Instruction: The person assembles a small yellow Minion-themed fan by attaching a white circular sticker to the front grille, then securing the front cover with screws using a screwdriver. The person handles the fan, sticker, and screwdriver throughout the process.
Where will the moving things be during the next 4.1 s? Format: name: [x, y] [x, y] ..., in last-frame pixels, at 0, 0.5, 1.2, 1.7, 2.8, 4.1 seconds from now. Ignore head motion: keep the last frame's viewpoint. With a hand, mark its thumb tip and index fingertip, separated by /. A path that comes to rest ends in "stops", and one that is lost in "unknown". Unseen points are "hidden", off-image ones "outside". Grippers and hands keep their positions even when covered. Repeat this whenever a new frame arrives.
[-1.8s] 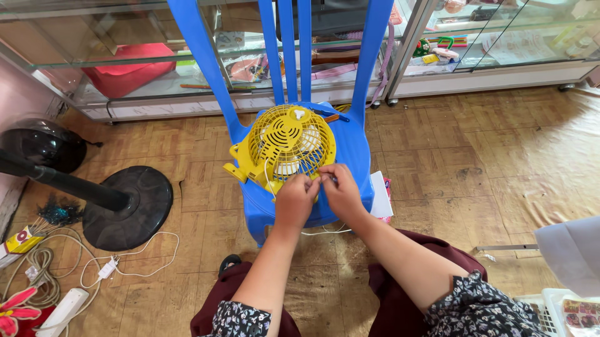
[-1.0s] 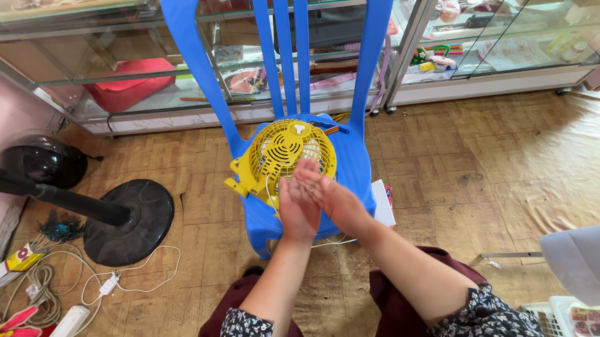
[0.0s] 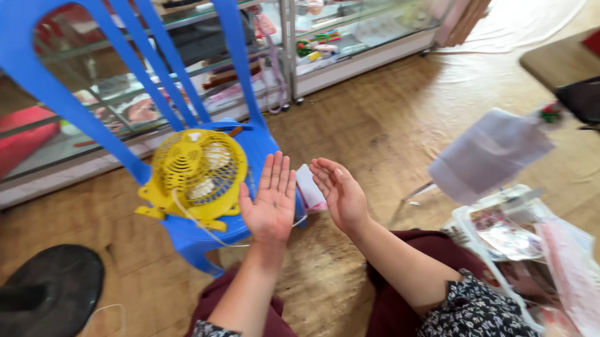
tiny dark screw: [275, 206] [306, 216] [357, 209] [391, 204] [416, 193] [468, 210]
left hand: [241, 183]/[272, 158] [279, 187]/[313, 170] [337, 177]/[372, 166] [371, 170]/[404, 163] [404, 158]/[436, 160] [466, 172]/[500, 176]
right hand: [340, 171]/[322, 162] [406, 173]/[385, 162] [440, 179]/[421, 167] [462, 194]/[445, 183] [482, 199]/[468, 192] [591, 233]/[583, 219]

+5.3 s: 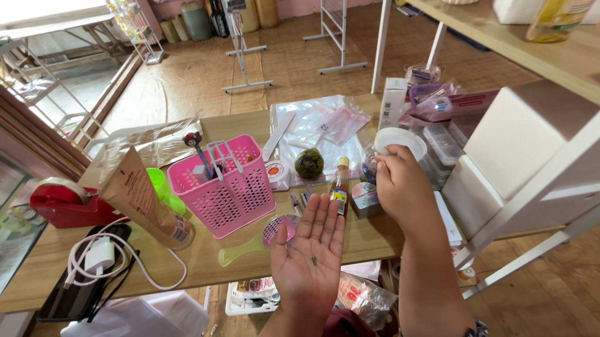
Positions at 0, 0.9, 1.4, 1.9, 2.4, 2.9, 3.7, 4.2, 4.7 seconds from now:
white round plastic lid: [400, 143] outside outside outside outside outside outside outside outside
tiny dark screw: [313, 258] hidden hidden hidden outside hidden hidden outside outside
left hand: [282, 224]/[318, 199] outside/[115, 316] outside outside outside outside outside outside outside
right hand: [381, 164]/[378, 159] outside outside outside outside outside outside outside outside

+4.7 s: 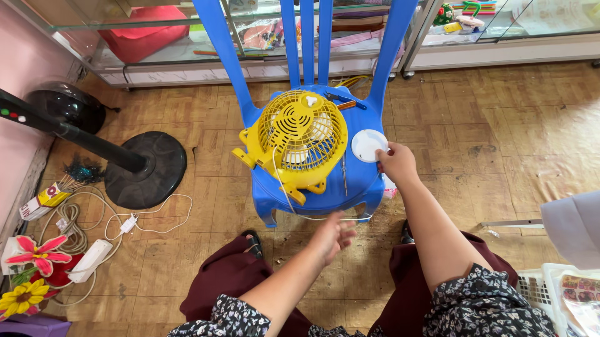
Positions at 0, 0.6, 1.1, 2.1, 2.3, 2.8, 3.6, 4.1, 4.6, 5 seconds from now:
white round plastic lid: [369, 145] [364, 142] [370, 141] [402, 140] [423, 145] [391, 152] [390, 161] hidden hidden hidden
thin clear-handled screwdriver: [344, 174] [344, 174] [344, 174] [344, 174] [344, 174] [344, 174] [344, 174] [344, 174] [352, 159] [387, 126]
left hand: [338, 214]/[344, 217] [353, 214]/[358, 209] [352, 198]/[360, 195] [371, 199]/[374, 194] [377, 198]/[381, 191] [382, 190]/[385, 182] [377, 195]/[385, 185] [323, 183]/[327, 172] [283, 174]/[271, 155] [311, 181]/[307, 171]
right hand: [378, 151]/[379, 149] [375, 156]/[373, 148] [350, 198]/[343, 184] [406, 162]/[405, 159] [422, 162]/[421, 161] [393, 170]/[391, 167] [405, 155]/[405, 147] [371, 137]/[374, 134] [347, 168]/[358, 160] [388, 144]/[391, 142]

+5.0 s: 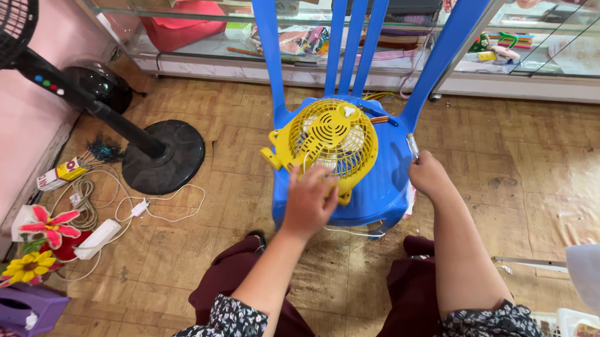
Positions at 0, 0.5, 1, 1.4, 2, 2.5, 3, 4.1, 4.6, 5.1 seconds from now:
small yellow fan: [330, 141] [323, 141] [327, 145] [332, 145] [332, 141] [330, 139] [335, 153] [341, 157] stops
thin clear-handled screwdriver: [412, 147] [390, 148] [388, 154] [387, 169] [404, 160] [386, 149] [391, 181] [381, 193] [378, 191] [373, 189]
left hand: [335, 190]/[333, 180] [348, 198]/[351, 187] [321, 184]/[318, 168] [310, 177]/[311, 160] [353, 193]/[356, 195] [366, 196]/[371, 193] [348, 194]/[358, 193] [349, 202]/[358, 210] stops
right hand: [411, 165]/[414, 164] [372, 153]/[378, 158] [368, 160]/[376, 161] [384, 175]/[379, 184] [394, 162]/[395, 162] [373, 148]/[373, 150] [368, 188]/[381, 190] [371, 197]/[370, 191] [365, 196]/[370, 191] [362, 194]/[365, 189]

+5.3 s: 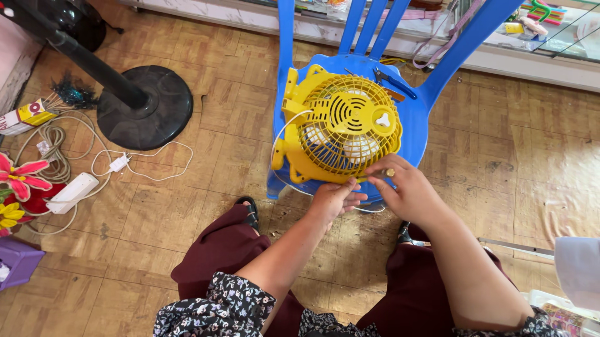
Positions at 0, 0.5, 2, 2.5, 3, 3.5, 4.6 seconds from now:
small yellow fan: [347, 128] [349, 126] [348, 122] [349, 122] [357, 120] [354, 131] [359, 128]
thin clear-handled screwdriver: [381, 173] [374, 164] [372, 164] [371, 157] [376, 149] [368, 147] [374, 150]
left hand: [352, 178]/[359, 188] [370, 187]/[364, 162] [369, 166]/[367, 152] [367, 164]/[362, 156] [376, 161]/[370, 148] stops
right hand: [372, 180]/[371, 171] [378, 171]/[378, 154] [366, 157]/[372, 147] [365, 157]/[374, 150] [372, 150]/[380, 142] [371, 152]/[373, 136] [372, 158]/[373, 144]

